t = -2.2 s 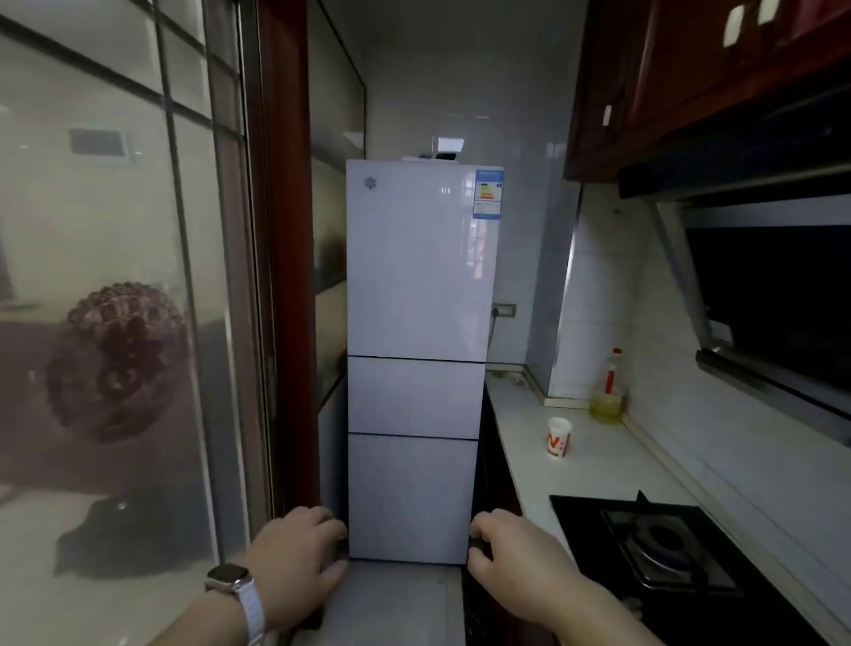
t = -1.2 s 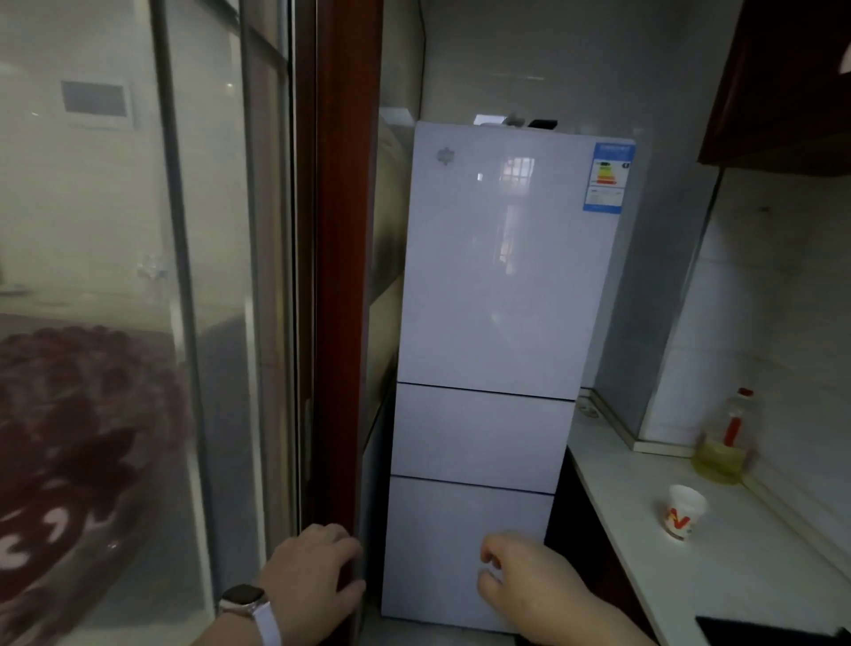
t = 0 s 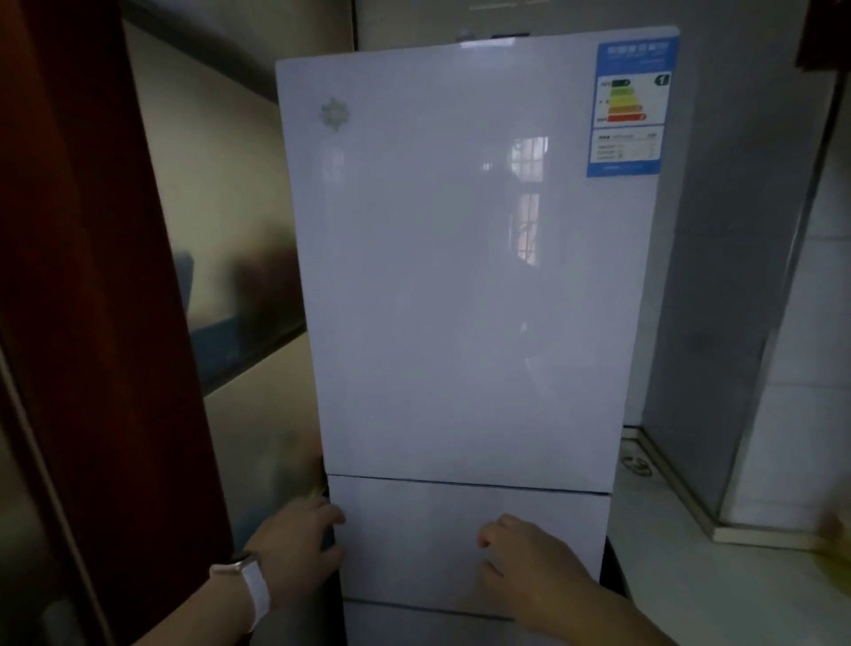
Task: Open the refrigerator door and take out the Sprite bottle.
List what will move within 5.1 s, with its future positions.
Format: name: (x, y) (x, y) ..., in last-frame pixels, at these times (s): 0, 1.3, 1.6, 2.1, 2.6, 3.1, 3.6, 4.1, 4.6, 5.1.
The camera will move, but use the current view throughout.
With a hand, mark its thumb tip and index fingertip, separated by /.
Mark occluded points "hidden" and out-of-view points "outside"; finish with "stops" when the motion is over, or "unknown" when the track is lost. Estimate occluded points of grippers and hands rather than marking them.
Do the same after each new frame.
white upper refrigerator door: (472, 273) (486, 269) (484, 270) (474, 277) (475, 284) (501, 303) (546, 340) (682, 369) (755, 317) (751, 306)
left hand: (349, 542)/(347, 523) (346, 340)/(319, 330) (345, 346)/(318, 340) (332, 365)/(302, 368) (328, 434)/(296, 424) (304, 462)/(320, 439) (441, 568)/(444, 490) outside/(598, 551) outside outside
right hand: (477, 554)/(476, 536) (399, 385)/(388, 343) (397, 387)/(385, 344) (400, 413)/(384, 361) (414, 507)/(396, 429) (382, 616)/(413, 480) outside/(559, 624) outside outside outside

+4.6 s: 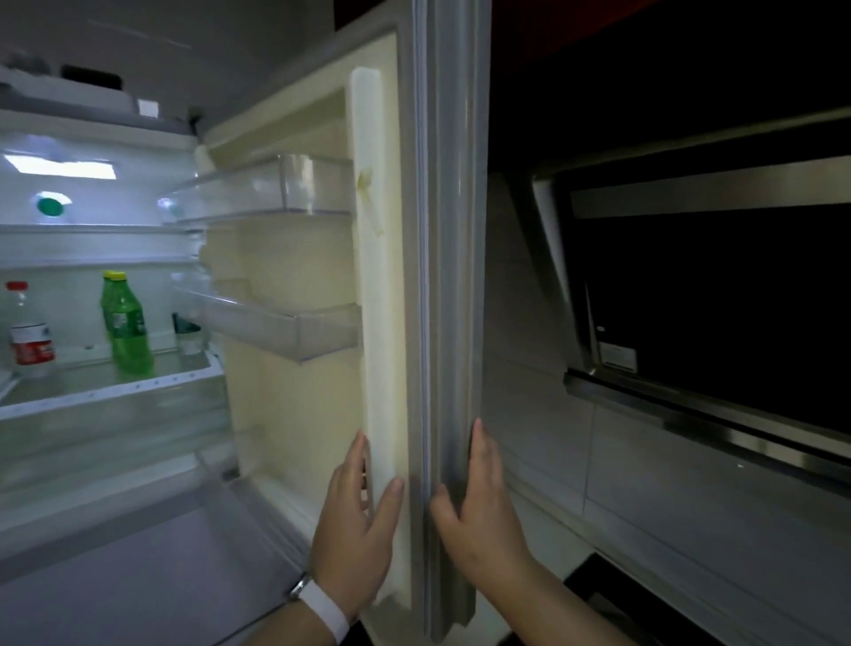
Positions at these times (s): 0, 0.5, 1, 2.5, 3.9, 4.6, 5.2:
white upper refrigerator door: (326, 313) (321, 308) (326, 315) (366, 323) stops
green Sprite bottle: (129, 326) (129, 326) (129, 326) (129, 326) (125, 323) (97, 327) (42, 350)
yellow bottle cap: (117, 276) (117, 276) (117, 276) (117, 276) (117, 276) (92, 275) (25, 281)
left hand: (401, 482)/(366, 429) (455, 447)/(428, 400) (443, 449)/(422, 406) (52, 408)/(49, 404) (138, 315)/(131, 317) (114, 319)/(106, 320) (57, 340)/(53, 337)
right hand: (435, 479)/(484, 414) (480, 435)/(516, 382) (471, 420)/(486, 372) (119, 398)/(132, 393) (132, 329)/(126, 343) (109, 335)/(101, 358) (56, 368)/(55, 386)

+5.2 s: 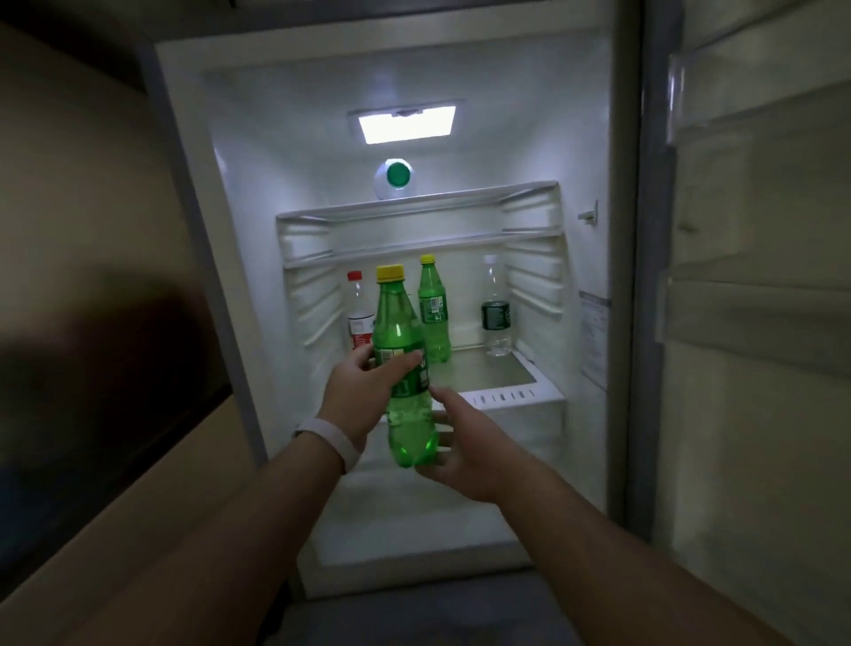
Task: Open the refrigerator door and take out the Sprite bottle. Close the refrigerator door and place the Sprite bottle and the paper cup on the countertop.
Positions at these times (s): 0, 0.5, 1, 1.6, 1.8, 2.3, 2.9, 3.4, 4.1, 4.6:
white upper refrigerator door: (758, 326) (758, 326) (758, 326) (758, 326) (758, 326) (758, 326) outside outside (575, 543) (448, 468)
green Sprite bottle: (403, 369) (364, 611) hidden hidden hidden hidden hidden hidden hidden hidden
yellow bottle cap: (390, 273) (338, 421) hidden hidden hidden hidden hidden hidden hidden hidden
left hand: (419, 355)/(412, 349) (414, 531)/(408, 513) outside unknown
right hand: (416, 394)/(410, 412) (430, 589)/(392, 622) outside unknown

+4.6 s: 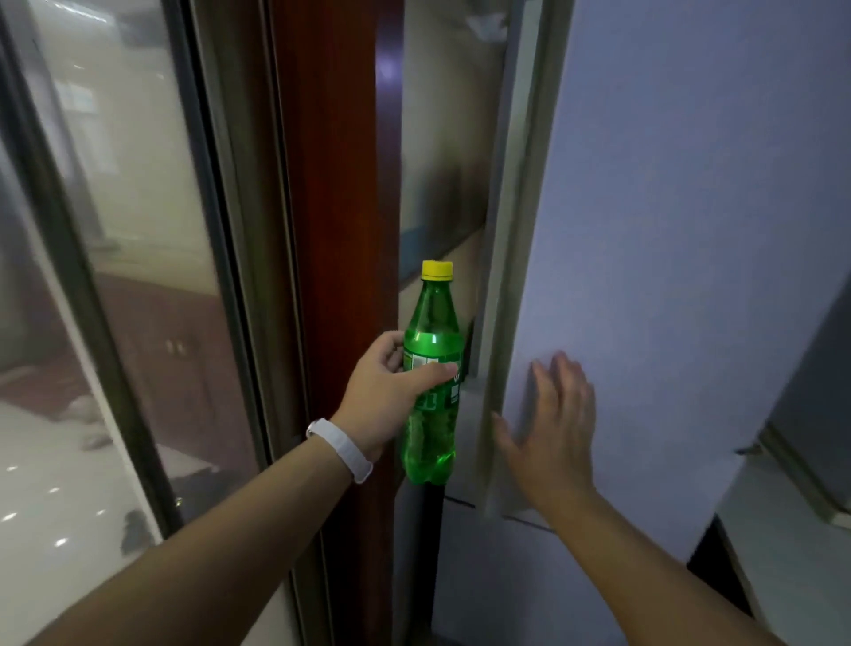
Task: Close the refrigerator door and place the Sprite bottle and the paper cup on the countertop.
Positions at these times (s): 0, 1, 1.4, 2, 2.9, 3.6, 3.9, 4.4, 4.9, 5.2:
white upper refrigerator door: (665, 253) (599, 237) (606, 240) (831, 380) (831, 380) (831, 380) (831, 380) (831, 380) (831, 380) hidden
green Sprite bottle: (432, 374) (456, 331) (478, 321) (543, 321) (755, 449) outside outside outside outside outside
yellow bottle cap: (436, 270) (448, 259) (472, 255) (538, 252) (792, 377) outside outside outside outside outside
left hand: (452, 371)/(431, 347) (469, 326)/(451, 314) (496, 315)/(473, 306) (553, 318)/(540, 304) (772, 450)/(771, 422) outside outside outside outside outside
right hand: (497, 415)/(540, 361) (508, 359)/(499, 322) (513, 359)/(501, 325) (553, 364)/(536, 377) (747, 502)/(712, 488) outside/(839, 628) outside outside outside outside

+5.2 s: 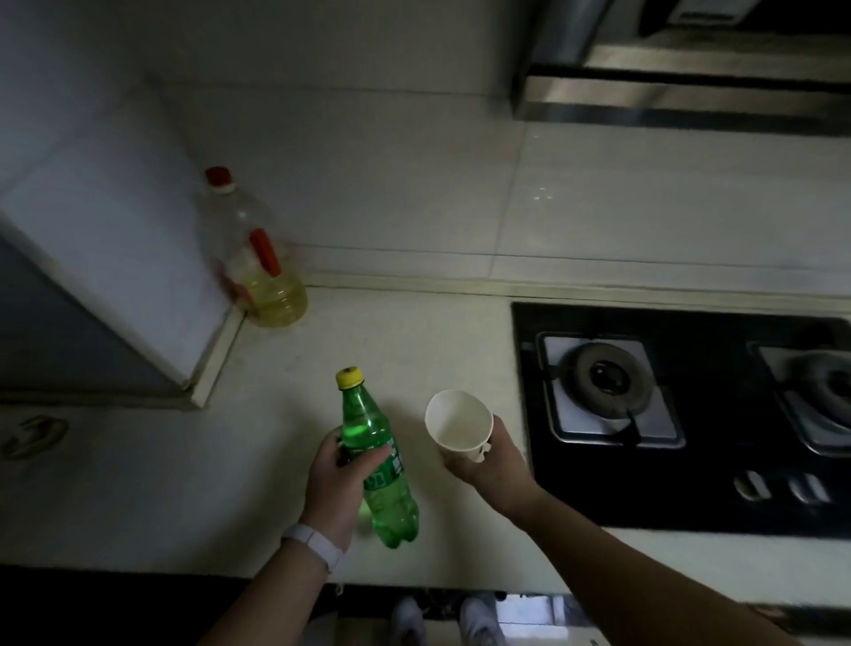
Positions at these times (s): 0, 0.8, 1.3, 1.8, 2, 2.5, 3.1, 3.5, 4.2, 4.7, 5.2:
green Sprite bottle: (376, 459) (788, 552) outside outside outside outside outside outside outside outside outside
white paper cup with red print: (459, 428) outside outside outside outside outside outside outside outside outside outside
yellow bottle cap: (350, 378) (810, 433) outside outside outside outside outside outside outside outside outside
left hand: (392, 451)/(376, 432) (815, 557)/(800, 515) outside outside outside outside outside outside outside outside outside
right hand: (451, 464)/(461, 429) outside outside outside outside outside outside outside outside outside outside

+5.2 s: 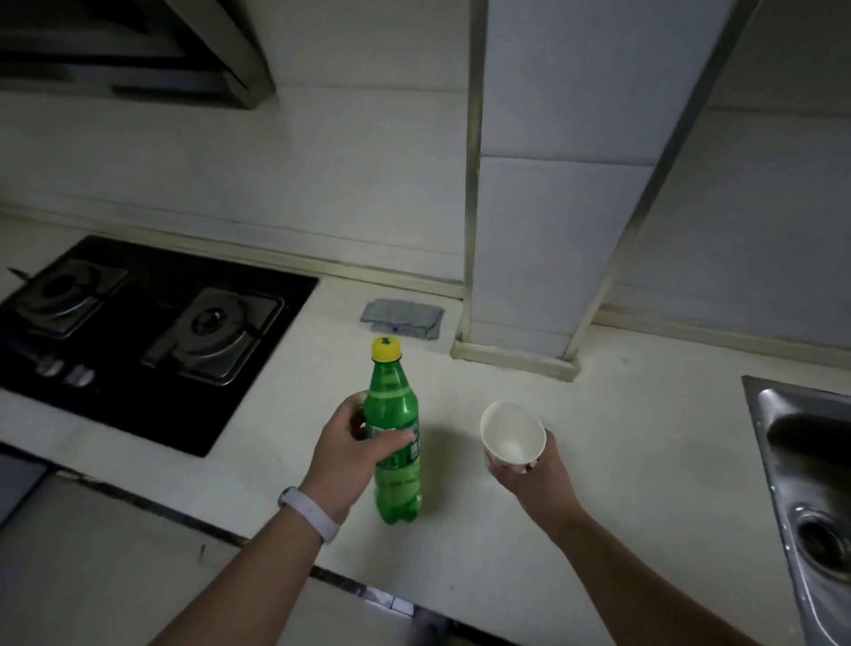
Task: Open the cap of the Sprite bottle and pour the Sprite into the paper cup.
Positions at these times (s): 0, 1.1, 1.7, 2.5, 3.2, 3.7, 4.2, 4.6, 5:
green Sprite bottle: (394, 433) (454, 423) (401, 410) (394, 427) (396, 425) (405, 414) (407, 412) (414, 416) (411, 421)
yellow bottle cap: (386, 349) (483, 331) (453, 332) (434, 339) (427, 339) (424, 337) (451, 338) (432, 349) (444, 356)
left hand: (409, 438)/(394, 409) (474, 433)/(468, 386) (433, 428)/(424, 374) (409, 444)/(430, 382) (412, 441)/(429, 376) (423, 435)/(432, 365) (430, 434)/(428, 372) (429, 440)/(439, 371) (427, 445)/(438, 372)
right hand: (490, 468)/(521, 436) (513, 335)/(514, 344) (419, 316)/(475, 352) (408, 325)/(444, 342) (401, 343)/(410, 333) (398, 346)/(418, 338) (412, 335)/(457, 340) (424, 362)/(416, 339) (417, 364)/(442, 329)

